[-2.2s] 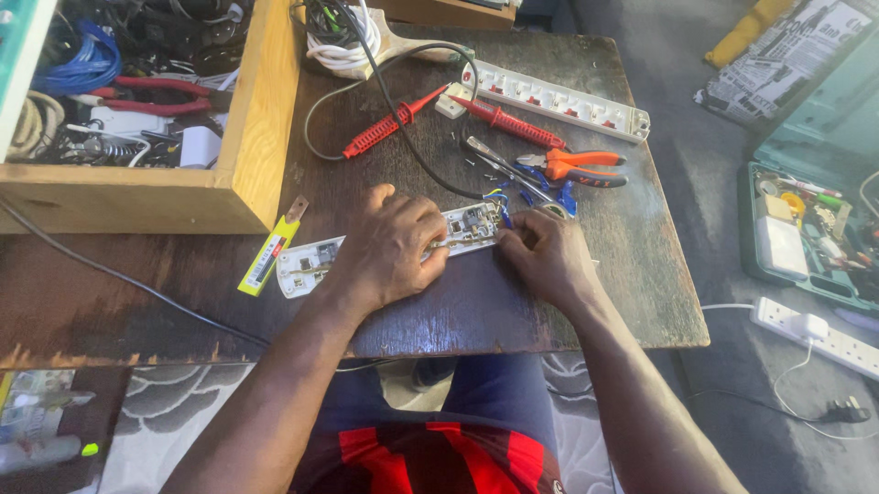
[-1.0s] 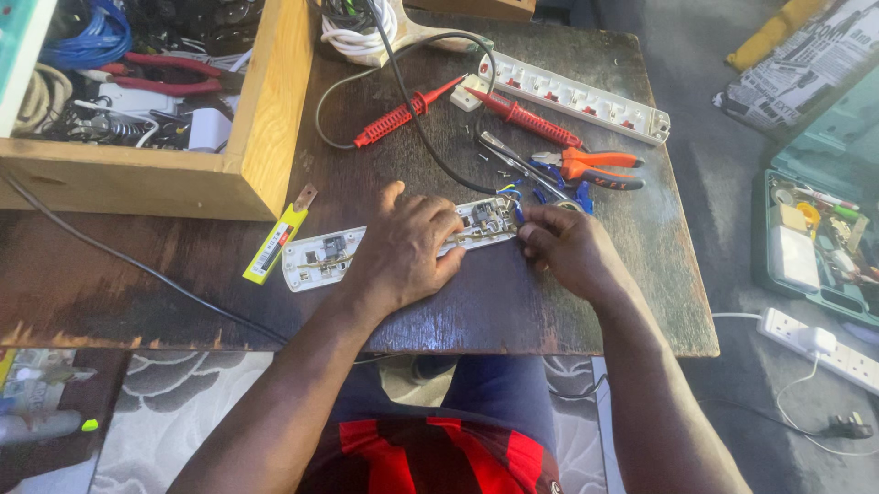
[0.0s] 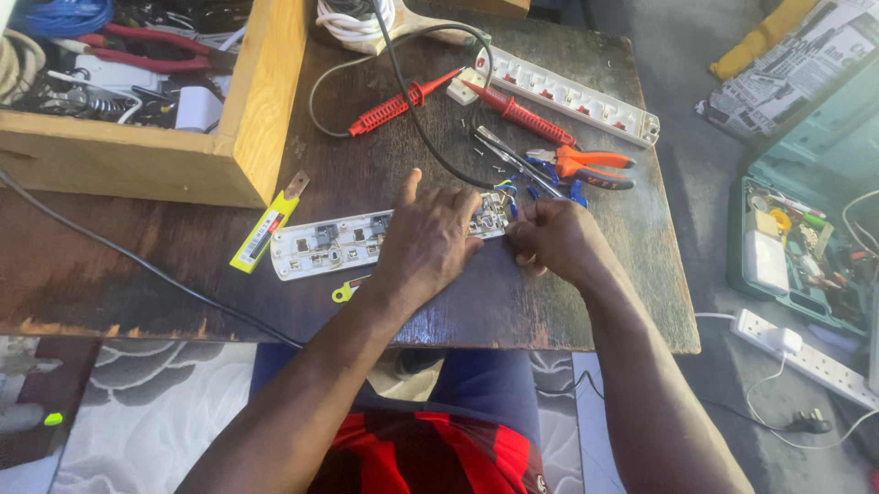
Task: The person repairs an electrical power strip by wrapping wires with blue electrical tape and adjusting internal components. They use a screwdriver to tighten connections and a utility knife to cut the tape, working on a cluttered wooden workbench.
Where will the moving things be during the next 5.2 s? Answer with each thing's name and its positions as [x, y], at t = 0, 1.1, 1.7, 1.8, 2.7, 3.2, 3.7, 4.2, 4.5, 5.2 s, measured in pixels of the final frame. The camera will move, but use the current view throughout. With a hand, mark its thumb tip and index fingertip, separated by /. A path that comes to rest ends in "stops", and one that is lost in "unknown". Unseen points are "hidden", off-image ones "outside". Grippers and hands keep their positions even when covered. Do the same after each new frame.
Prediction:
left hand: [482, 242]/[475, 197] [483, 249]/[475, 215] [490, 231]/[489, 223] [490, 230]/[488, 225] [486, 227]/[486, 223] [489, 225]/[486, 227] [483, 230]/[483, 228] stops
right hand: [514, 227]/[518, 236] [521, 220]/[521, 229] [522, 219]/[518, 217] [522, 224]/[518, 218] [517, 213]/[523, 208] [513, 212]/[519, 201] [508, 212]/[519, 213] [509, 214]/[512, 221] stops

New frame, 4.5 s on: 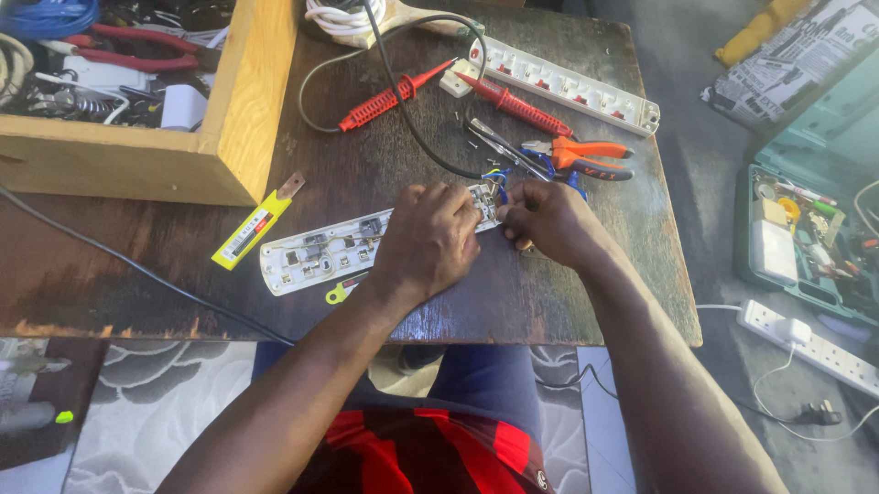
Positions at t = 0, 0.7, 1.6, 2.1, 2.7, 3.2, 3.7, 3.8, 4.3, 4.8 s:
left hand: [473, 234]/[473, 221] [474, 232]/[475, 219] [448, 247]/[438, 237] [448, 233]/[440, 224] [429, 239]/[427, 234] [426, 250]/[436, 235] [394, 248]/[414, 174] [376, 244]/[392, 167] [361, 246]/[378, 175] [376, 250]/[384, 240]

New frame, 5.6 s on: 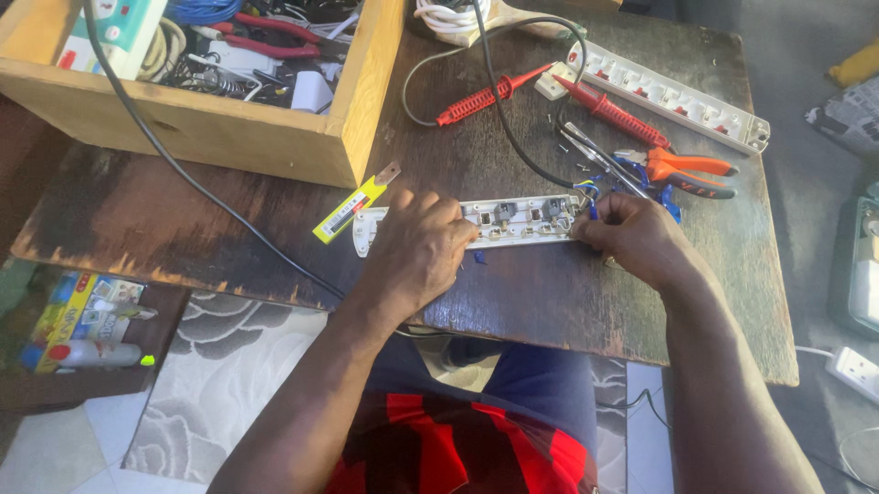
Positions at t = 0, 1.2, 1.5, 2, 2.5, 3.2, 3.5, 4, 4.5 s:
left hand: [470, 240]/[473, 235] [507, 222]/[484, 215] [530, 227]/[503, 206] [528, 227]/[509, 200] [524, 225]/[516, 197] [525, 226]/[514, 197] [498, 201]/[508, 177] [420, 240]/[418, 224] [410, 244]/[415, 236]
right hand: [580, 228]/[588, 231] [577, 224]/[589, 231] [578, 223]/[588, 231] [576, 223]/[584, 230] [584, 221]/[585, 230] [590, 219]/[609, 204] [526, 221]/[532, 212] [504, 230]/[500, 219] [463, 254]/[445, 236]

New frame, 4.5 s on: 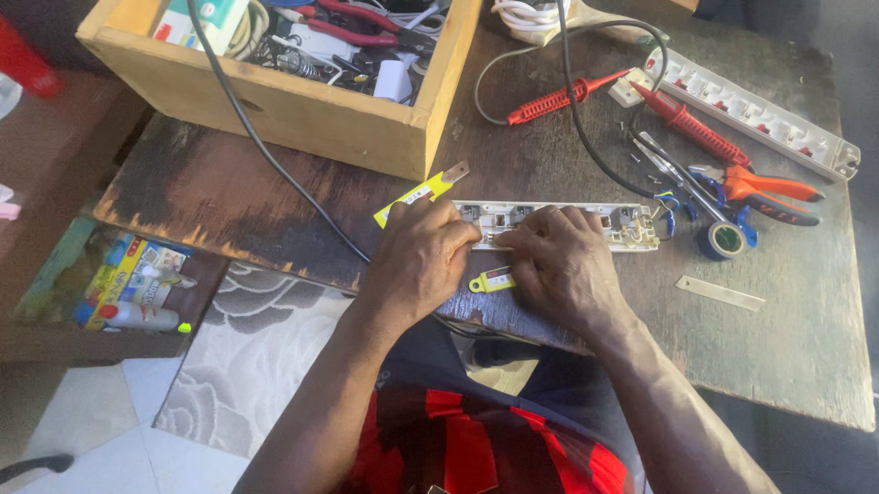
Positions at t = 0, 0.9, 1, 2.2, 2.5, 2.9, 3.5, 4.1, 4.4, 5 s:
left hand: [469, 245]/[475, 237] [429, 248]/[421, 238] [428, 245]/[419, 245] [440, 234]/[430, 224] [438, 229]/[429, 224] [433, 229]/[423, 227] [427, 226]/[425, 222] stops
right hand: [521, 260]/[504, 240] [471, 259]/[463, 243] [470, 261]/[462, 242] [471, 264]/[463, 241] [470, 265]/[459, 241] [470, 265]/[459, 240] [469, 266]/[460, 239] [454, 236]/[462, 233] [454, 231]/[463, 228] [456, 232]/[468, 229]

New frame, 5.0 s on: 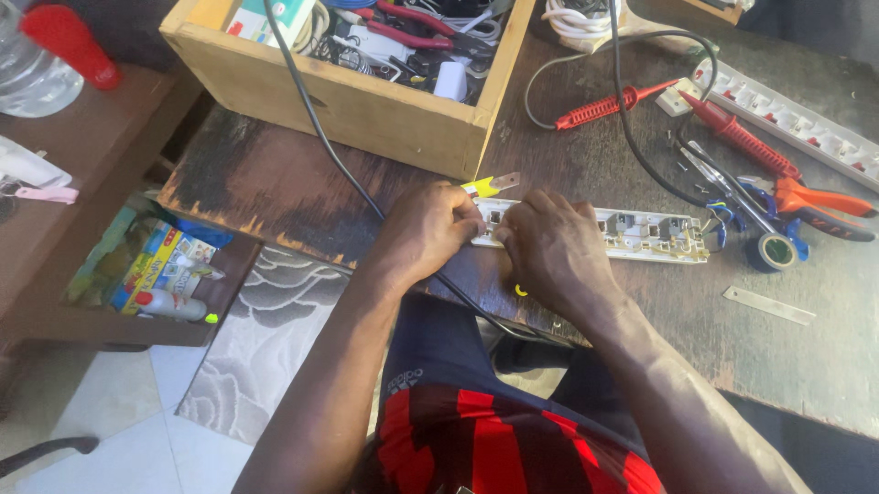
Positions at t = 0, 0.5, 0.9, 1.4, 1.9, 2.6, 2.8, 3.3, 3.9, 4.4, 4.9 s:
left hand: [478, 228]/[473, 220] [478, 228]/[474, 223] [474, 230]/[468, 222] [477, 221]/[468, 214] [477, 217]/[467, 216] [491, 233]/[473, 217] [490, 230]/[477, 213] [562, 255]/[578, 245] [567, 262]/[575, 250] [614, 263]/[616, 254] [601, 276]/[625, 247]
right hand: [502, 232]/[513, 229] [502, 233]/[510, 227] [499, 236]/[510, 229] [504, 234]/[517, 232] [552, 230]/[547, 219] [556, 277]/[535, 249] [608, 259]/[589, 226] [622, 276]/[622, 227] [687, 264]/[697, 241] [663, 265]/[658, 253] [658, 257]/[645, 247]

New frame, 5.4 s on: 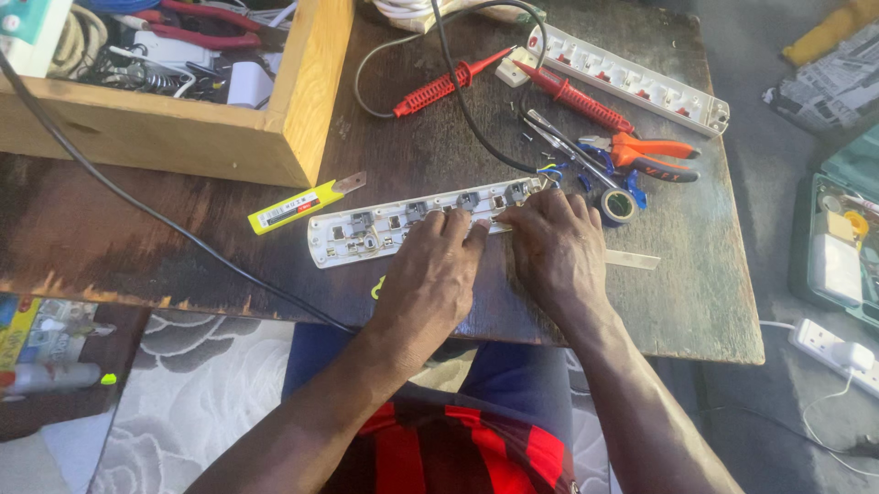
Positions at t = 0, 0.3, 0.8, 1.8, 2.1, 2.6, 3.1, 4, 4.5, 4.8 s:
left hand: [461, 261]/[474, 230] [463, 262]/[473, 227] [470, 264]/[472, 227] [475, 234]/[470, 228] [474, 235]/[479, 218] [482, 240]/[485, 215] [467, 233]/[471, 215] [467, 229]/[461, 227] [465, 243]/[462, 235] [474, 250]/[463, 241]
right hand: [518, 232]/[505, 221] [522, 222]/[510, 215] [522, 214]/[510, 212] [509, 225]/[507, 207] [505, 226]/[502, 209] [511, 217]/[506, 216] [503, 223]/[500, 209] [509, 231]/[494, 219] [565, 214]/[554, 196] [561, 223]/[564, 214]

